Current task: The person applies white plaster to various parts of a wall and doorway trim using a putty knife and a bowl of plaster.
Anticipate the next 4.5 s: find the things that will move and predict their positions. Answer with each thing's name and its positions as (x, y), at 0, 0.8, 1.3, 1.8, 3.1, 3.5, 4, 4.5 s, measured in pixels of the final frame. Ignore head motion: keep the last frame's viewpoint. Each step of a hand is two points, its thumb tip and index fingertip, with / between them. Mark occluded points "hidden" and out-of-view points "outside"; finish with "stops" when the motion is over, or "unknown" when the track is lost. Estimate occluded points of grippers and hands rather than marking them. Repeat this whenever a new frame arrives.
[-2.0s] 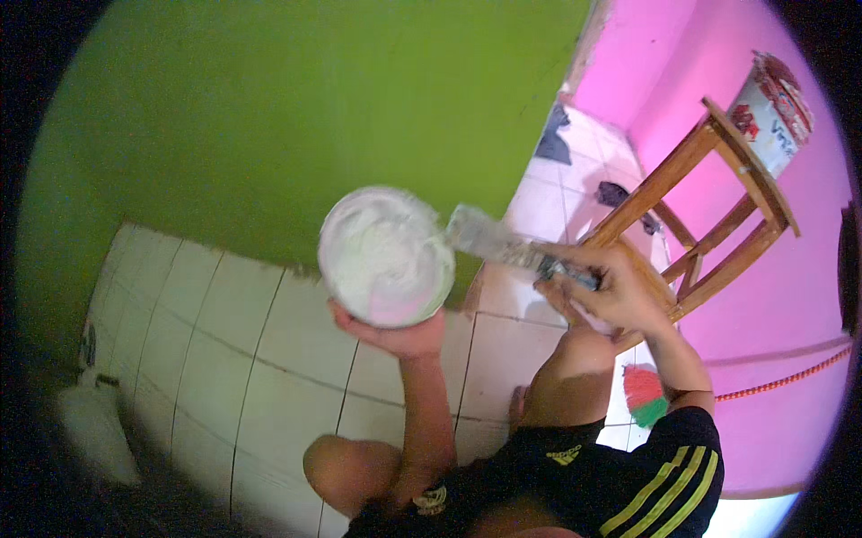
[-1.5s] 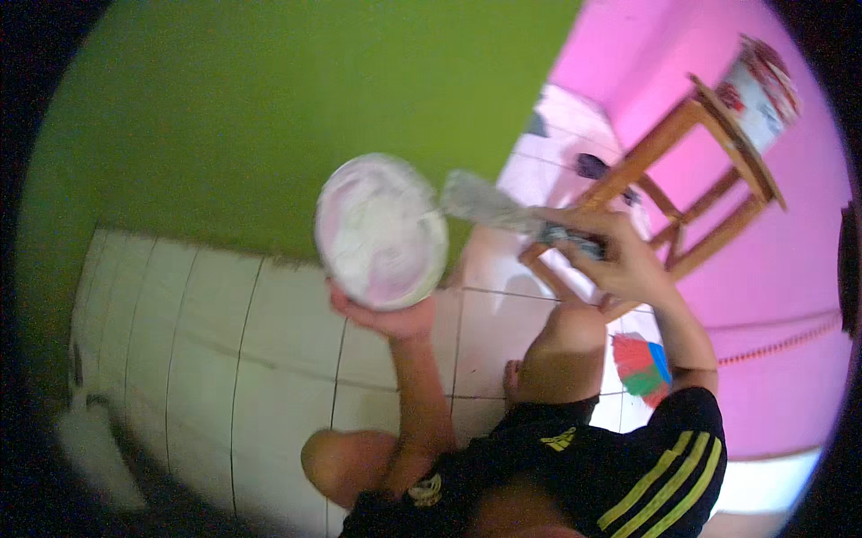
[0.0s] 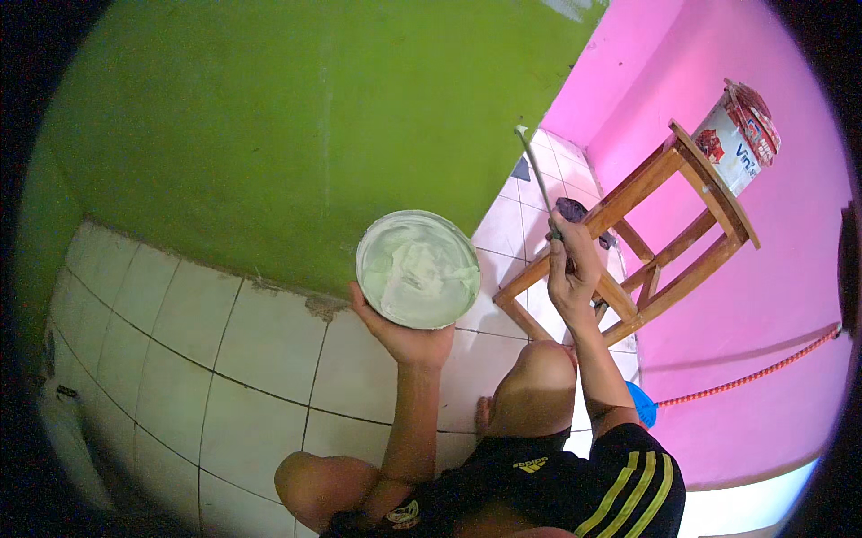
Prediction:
putty knife with dark handle: (544, 192) (526, 228) (510, 296) (508, 281) (557, 220) (552, 181) (553, 172) (561, 168)
left hand: (352, 286)/(388, 240) (357, 281)/(396, 240) (344, 286)/(384, 240) (353, 277)/(390, 239) (363, 272)/(399, 241) stops
right hand: (551, 243)/(553, 217) (552, 273)/(544, 249) (549, 304)/(529, 294) (555, 295)/(539, 277) (573, 262)/(564, 240) (581, 232)/(568, 204) (582, 225)/(568, 195) (595, 235)/(577, 194)

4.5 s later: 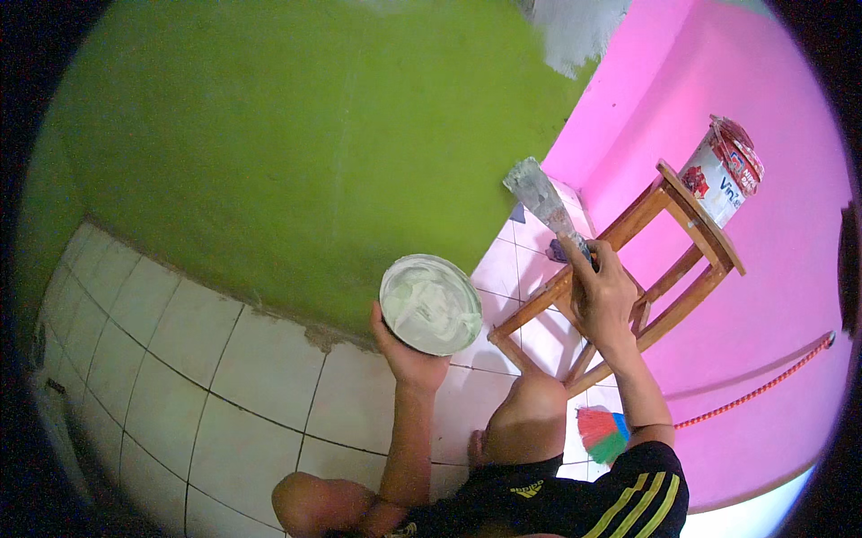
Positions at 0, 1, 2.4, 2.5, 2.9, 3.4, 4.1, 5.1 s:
round bowl of white plaster: hidden hidden (425, 300) (415, 300) (330, 301) stops
putty knife with dark handle: (552, 213) (548, 210) (559, 248) (512, 285) (426, 309) (385, 324) (383, 323) (394, 313)
right hand: (583, 274)/(566, 237) (586, 278)/(564, 233) (608, 297)/(584, 269) (565, 318)/(544, 294) (453, 330)/(441, 308) (415, 333)/(394, 312) (415, 332)/(390, 312) (428, 325)/(403, 307)

